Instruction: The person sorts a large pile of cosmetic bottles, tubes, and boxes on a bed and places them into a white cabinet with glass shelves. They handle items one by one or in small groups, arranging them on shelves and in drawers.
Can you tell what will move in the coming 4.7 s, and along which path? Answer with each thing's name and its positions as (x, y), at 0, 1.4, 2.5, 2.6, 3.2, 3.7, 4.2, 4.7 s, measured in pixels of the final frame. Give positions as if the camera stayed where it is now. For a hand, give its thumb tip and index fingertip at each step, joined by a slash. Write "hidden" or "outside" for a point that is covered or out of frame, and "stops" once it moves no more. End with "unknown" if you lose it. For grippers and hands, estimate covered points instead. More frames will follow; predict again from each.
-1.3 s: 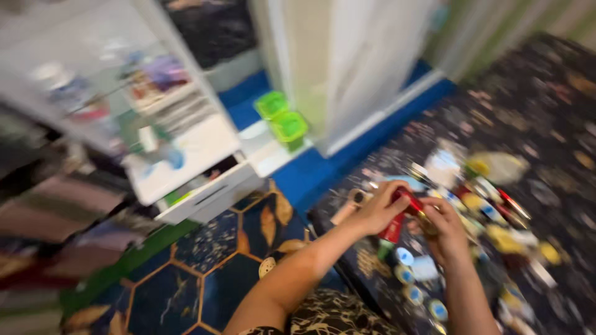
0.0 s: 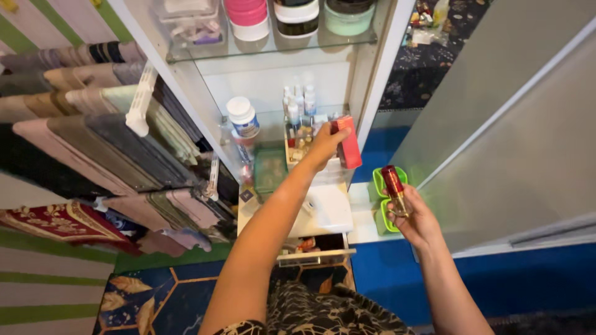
red cosmetic box: (348, 141) (344, 84) stops
red bottle with gold cap: (395, 190) (355, 124) (310, 74) (312, 76) (329, 68) (329, 75) (412, 135) (412, 135)
left hand: (348, 131)/(345, 128) (339, 101)/(336, 96) (329, 127)/(329, 117) (331, 120)/(328, 112) (337, 103)/(332, 93) (331, 105)/(327, 97) (428, 215)/(438, 199) outside
right hand: (408, 190)/(399, 187) (383, 174)/(379, 173) (338, 112)/(347, 102) (344, 119)/(350, 111) (364, 180)/(364, 179) (356, 190)/(356, 189) (421, 248)/(421, 246) outside

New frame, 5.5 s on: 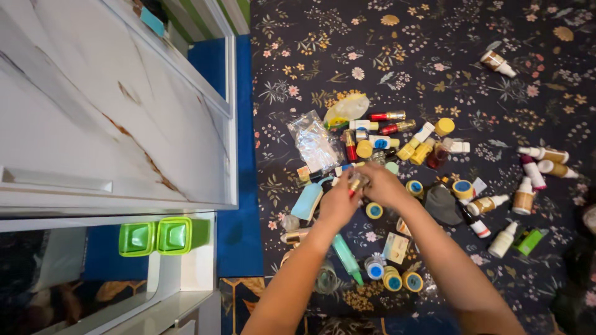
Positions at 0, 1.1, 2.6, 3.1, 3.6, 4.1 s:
red bottle with gold cap: (355, 186) (309, 183) (215, 330) outside outside (283, 322)
red bottle with gold cap: (350, 146) (319, 181) (257, 276) (219, 327) outside (309, 289)
red bottle with gold cap: (387, 116) (384, 114) (294, 229) (259, 283) (302, 301) (297, 256)
red bottle with gold cap: (397, 128) (397, 128) (313, 272) (283, 317) (312, 307) (411, 234)
left hand: (362, 194)/(352, 171) (317, 166)/(316, 162) outside outside outside outside
right hand: (365, 184)/(356, 169) (395, 123)/(388, 107) outside outside outside (397, 284)/(404, 278)

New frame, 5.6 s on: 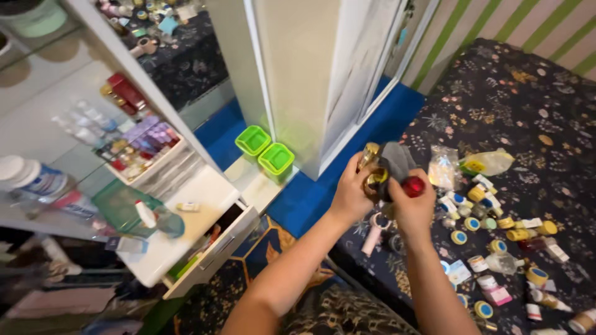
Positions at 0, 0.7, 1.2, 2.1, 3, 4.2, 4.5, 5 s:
red bottle with gold cap: (369, 154) (218, 184) (184, 224) (153, 214) (164, 264) (142, 248) (140, 252) (120, 256)
red bottle with gold cap: (374, 181) (271, 205) (197, 222) (155, 193) hidden hidden hidden hidden
red bottle with gold cap: hidden hidden hidden hidden (222, 268) (251, 279) (248, 276) (244, 270)
red bottle with gold cap: (413, 187) (263, 174) (201, 173) (211, 165) (237, 232) (252, 272) (250, 269) (246, 264)
gray and yellow cloth: (393, 166) (236, 174) (177, 184) (187, 169) (176, 245) hidden hidden (127, 234)
left hand: (380, 186)/(379, 164) (234, 199)/(226, 179) (189, 229)/(184, 209) (164, 199)/(157, 183) (157, 253)/(160, 247) (125, 248)/(131, 243) (122, 254)/(130, 253) (107, 253)/(110, 243)
right hand: (397, 180)/(406, 181) (250, 175)/(255, 172) (180, 173)/(188, 171) (196, 160)/(195, 152) (225, 233)/(224, 229) (250, 277)/(248, 275) (273, 317)/(268, 319) (248, 269)/(244, 266)

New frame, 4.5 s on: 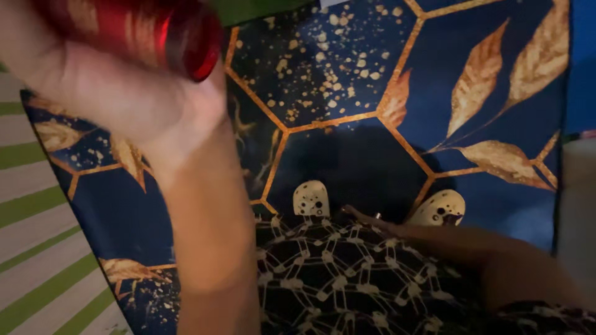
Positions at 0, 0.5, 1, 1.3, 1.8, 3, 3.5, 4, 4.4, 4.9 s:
red bottle with gold cap: (140, 33) outside hidden hidden hidden hidden hidden hidden hidden hidden
right hand: (358, 223)/(350, 217) (387, 166)/(383, 150) unknown

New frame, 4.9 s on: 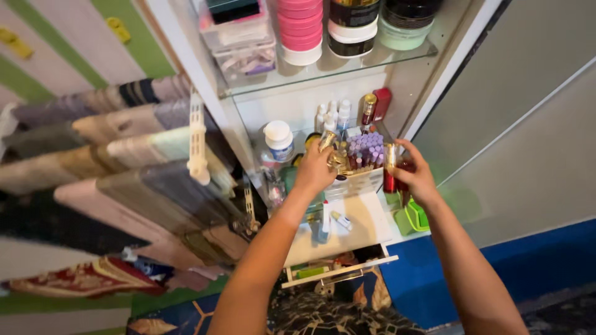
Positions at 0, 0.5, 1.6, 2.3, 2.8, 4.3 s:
red bottle with gold cap: (326, 143) (338, 133) (331, 134) (325, 130) (296, 130) (355, 150)
red bottle with gold cap: (336, 162) hidden hidden (317, 110) (291, 106) (364, 141)
red bottle with gold cap: (390, 168) (373, 127) (370, 114) stops
red bottle with gold cap: (405, 178) (387, 134) (389, 156) (362, 179) (350, 167) (396, 167)
gray and yellow cloth: (311, 149) (312, 122) (312, 125) (322, 110) (325, 126) (314, 125)
left hand: (332, 169)/(331, 150) (331, 146)/(337, 142) (331, 151)/(336, 140) (329, 131)/(325, 119) (307, 119)/(303, 116) (375, 145)/(373, 134)
right hand: (391, 172)/(398, 143) (373, 133)/(388, 112) (392, 134)/(388, 131) (350, 160)/(350, 149) (335, 144)/(336, 143) (404, 132)/(392, 143)

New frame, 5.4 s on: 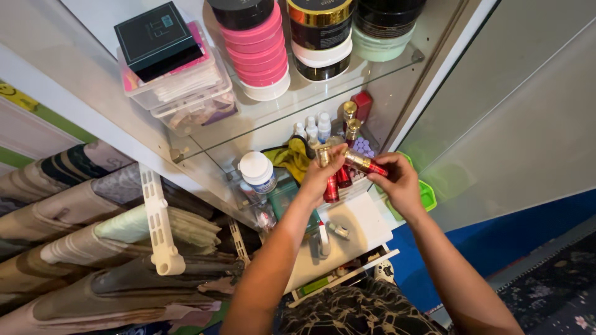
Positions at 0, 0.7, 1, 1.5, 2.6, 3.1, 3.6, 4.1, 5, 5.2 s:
red bottle with gold cap: (328, 174) (333, 175) (329, 171) (309, 174) (342, 162) (357, 172) (358, 163) (355, 157) (327, 150) (335, 148)
red bottle with gold cap: (341, 171) (344, 166) (321, 147) (301, 158) (335, 144) (354, 152) (369, 153) (370, 157) (356, 140) (356, 138)
red bottle with gold cap: (352, 132) (352, 132) (352, 132) (352, 132) (358, 120) stops
red bottle with gold cap: (367, 164) (367, 167) (360, 168) (370, 126) (372, 114) stops
left hand: (341, 158)/(345, 145) (349, 158)/(350, 141) (348, 164)/(342, 146) (328, 172)/(319, 156) (348, 168)/(351, 155) (359, 182)/(359, 162) (369, 172)/(362, 149) (375, 169)/(371, 151) (324, 146)/(325, 137) (338, 150)/(329, 138)
right hand: (370, 174)/(377, 162) (365, 180)/(378, 162) (360, 180)/(366, 170) (366, 135)/(373, 126) (359, 130)/(353, 113) (361, 141)/(357, 131) (373, 146)/(367, 138) (375, 163)/(365, 130) (356, 151)/(352, 129) (358, 152)/(354, 126)

